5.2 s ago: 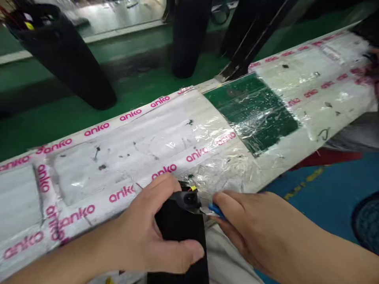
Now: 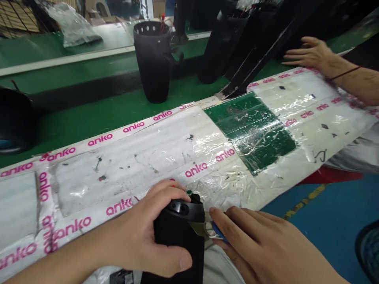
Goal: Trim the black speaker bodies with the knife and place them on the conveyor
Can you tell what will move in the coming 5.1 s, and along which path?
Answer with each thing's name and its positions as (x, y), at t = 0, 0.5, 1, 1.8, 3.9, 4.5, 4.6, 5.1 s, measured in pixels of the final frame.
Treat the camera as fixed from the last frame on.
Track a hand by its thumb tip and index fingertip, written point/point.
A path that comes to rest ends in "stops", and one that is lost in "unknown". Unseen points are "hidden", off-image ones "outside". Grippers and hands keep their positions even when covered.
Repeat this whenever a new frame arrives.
blue utility knife: (212, 230) (215, 222) (259, 249) (249, 231) (205, 250) (204, 240) (204, 237) (235, 240)
black speaker body: (179, 241) (179, 247) (179, 256) (214, 251) (165, 254) (163, 255) (164, 255) (163, 265)
left hand: (189, 274)/(192, 202) (191, 258)/(189, 219) (193, 249)/(177, 224) (191, 268)/(189, 198) outside/(169, 215) outside/(168, 223) outside/(167, 224) outside/(162, 231)
right hand: (225, 231)/(207, 213) (236, 230)/(219, 232) (275, 250)/(256, 233) (244, 234)/(230, 211) (214, 261)/(199, 229) (225, 244)/(203, 236) (219, 238)/(202, 236) (223, 242)/(211, 235)

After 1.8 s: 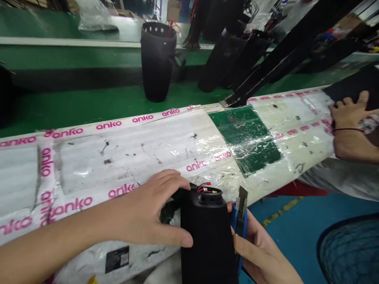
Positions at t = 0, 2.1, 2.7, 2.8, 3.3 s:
blue utility knife: (239, 221) (202, 232) (200, 225) (201, 223) (230, 223)
black speaker body: (207, 237) (163, 236) (162, 236) (162, 237) (162, 244)
left hand: (191, 243)/(191, 187) (173, 268)/(173, 198) (176, 265)/(172, 205) (178, 262)/(171, 206) (184, 262)/(168, 210)
right hand: (236, 222)/(223, 205) (209, 241)/(197, 216) (219, 230)/(200, 222) (213, 224)/(199, 221) (220, 224)/(209, 219)

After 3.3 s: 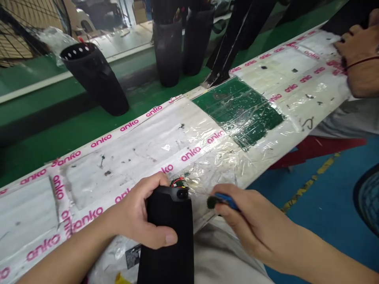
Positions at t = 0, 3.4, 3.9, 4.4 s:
blue utility knife: (224, 200) hidden hidden (206, 201)
black speaker body: (169, 235) outside stops
black speaker body: (98, 80) outside (172, 207) (172, 210)
left hand: (180, 245)/(162, 202) (51, 110)/(29, 99) (181, 209)/(157, 185) (185, 225)/(177, 167)

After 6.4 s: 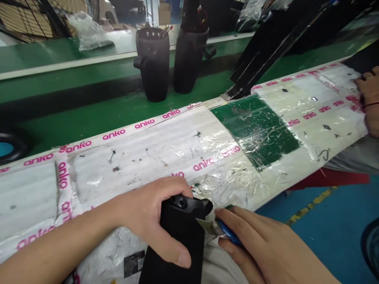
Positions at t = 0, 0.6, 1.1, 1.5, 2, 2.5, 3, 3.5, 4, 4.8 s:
blue utility knife: hidden (213, 225) (213, 226) (213, 229) (216, 218) (227, 222) (240, 227) (230, 235) (238, 231) (224, 223)
black speaker body: (176, 241) (182, 230) (181, 230) (182, 230) (183, 234) (178, 243) (197, 238) (189, 239) (191, 240) (195, 233)
left hand: (189, 272)/(185, 208) outside/(195, 211) outside/(193, 212) outside/(192, 213) (207, 269)/(188, 215) (201, 247)/(176, 212) (173, 245)/(183, 194) (194, 272)/(180, 209) (199, 264)/(191, 209) (205, 260)/(197, 211)

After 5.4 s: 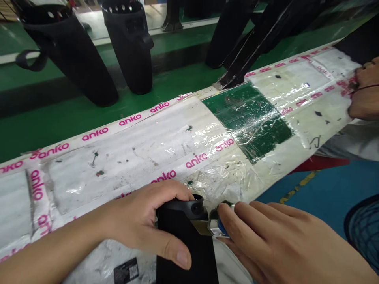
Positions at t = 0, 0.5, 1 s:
blue utility knife: (217, 228) (216, 227) (215, 220)
right hand: (239, 226)/(218, 219) (241, 227)/(216, 217) (240, 226)/(226, 229)

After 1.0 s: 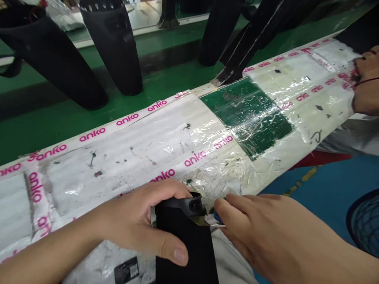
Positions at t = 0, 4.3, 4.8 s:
black speaker body: (54, 60) (193, 244) (193, 235)
left hand: (189, 271)/(191, 215) (181, 261)/(161, 216) (162, 249)/(170, 206)

